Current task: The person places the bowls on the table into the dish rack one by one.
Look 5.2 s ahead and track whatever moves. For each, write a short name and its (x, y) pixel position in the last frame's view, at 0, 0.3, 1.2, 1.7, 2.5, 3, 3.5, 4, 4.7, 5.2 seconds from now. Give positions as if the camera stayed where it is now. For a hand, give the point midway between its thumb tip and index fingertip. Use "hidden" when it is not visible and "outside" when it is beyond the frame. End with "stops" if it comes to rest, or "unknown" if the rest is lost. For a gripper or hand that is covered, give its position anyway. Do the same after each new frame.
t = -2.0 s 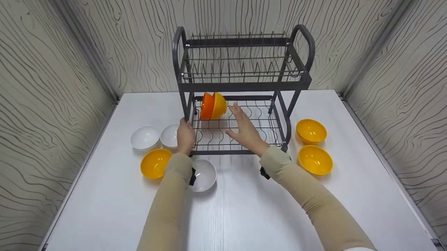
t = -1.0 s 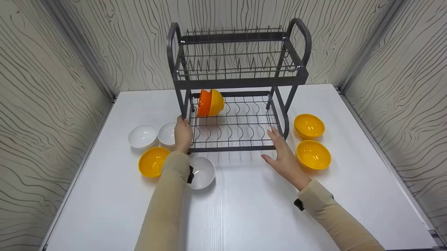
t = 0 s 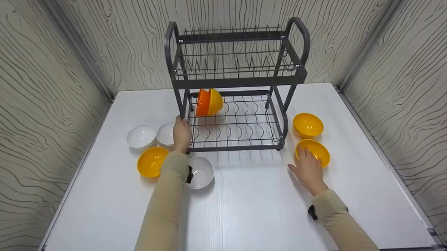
yellow bowl: (314, 153) (313, 153) (311, 155) (310, 148) (300, 140) (282, 136) (258, 142) (253, 145) (246, 142) (245, 143)
left hand: (189, 123) (189, 123) (190, 123) (190, 123) (192, 126) (211, 136) (243, 144) (244, 150) (239, 152) (241, 154)
right hand: (299, 162) (298, 167) (301, 170) (300, 165) (291, 158) (275, 159) (253, 164) (249, 169) (255, 156) unknown

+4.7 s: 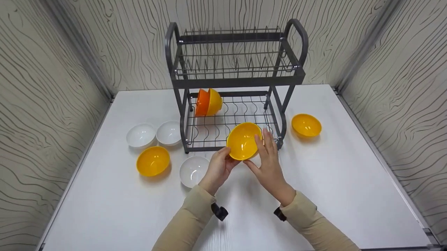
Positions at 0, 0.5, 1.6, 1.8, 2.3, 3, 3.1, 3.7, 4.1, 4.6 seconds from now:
yellow bowl: (244, 142) (244, 142) (240, 124) (239, 119) (236, 105) (232, 103) (232, 103) (228, 104) (225, 103) (222, 102)
left hand: (238, 151) (239, 153) (222, 135) (205, 127) (186, 121) (188, 118) (190, 119) stops

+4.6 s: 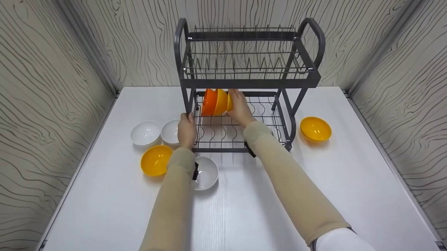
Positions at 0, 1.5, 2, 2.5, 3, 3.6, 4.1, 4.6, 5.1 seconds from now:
right hand: (233, 106) (230, 105) (231, 105) (231, 105) (232, 106) (237, 101) (252, 106) (309, 110) (323, 125)

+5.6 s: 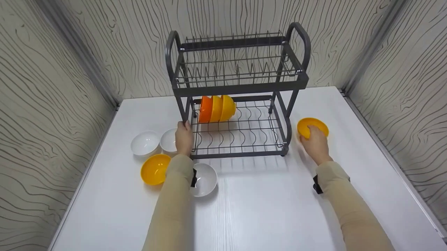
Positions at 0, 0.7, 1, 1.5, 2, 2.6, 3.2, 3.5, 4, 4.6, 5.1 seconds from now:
yellow bowl: (313, 128) (312, 128) (312, 128) (312, 129) (310, 131) (314, 133) (306, 132) (291, 133) (262, 137) (250, 143) (243, 140)
left hand: (194, 129) (194, 128) (194, 128) (194, 128) (194, 128) (194, 128) (195, 133) (199, 132) (231, 137) (240, 143) (234, 144)
right hand: (310, 138) (306, 142) (308, 147) (310, 149) (309, 151) (311, 154) (302, 154) (288, 155) (263, 160) (253, 167) (254, 157)

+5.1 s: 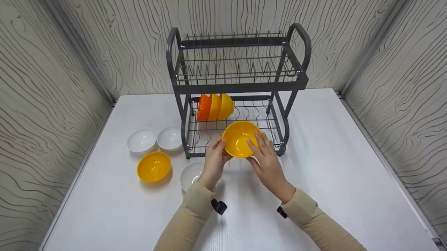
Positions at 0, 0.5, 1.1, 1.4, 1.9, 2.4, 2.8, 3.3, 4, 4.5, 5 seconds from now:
yellow bowl: (242, 139) (244, 139) (245, 140) (244, 138) (246, 131) (249, 119) (247, 114) (245, 110) (243, 108) (239, 108) (237, 107)
left hand: (232, 143) (235, 147) (236, 149) (235, 146) (210, 133) (188, 128) (190, 123) stops
right hand: (252, 156) (258, 147) (254, 148) (253, 145) (255, 138) (255, 125) (254, 119) (250, 115) (246, 113) (243, 113) (239, 111)

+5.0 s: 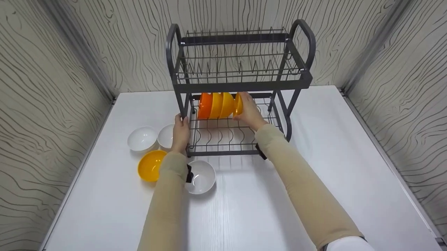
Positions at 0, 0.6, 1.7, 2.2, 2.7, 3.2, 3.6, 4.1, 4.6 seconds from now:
right hand: (240, 110) (237, 110) (237, 109) (237, 109) (239, 110) (246, 109) (241, 116) (219, 150) (211, 181)

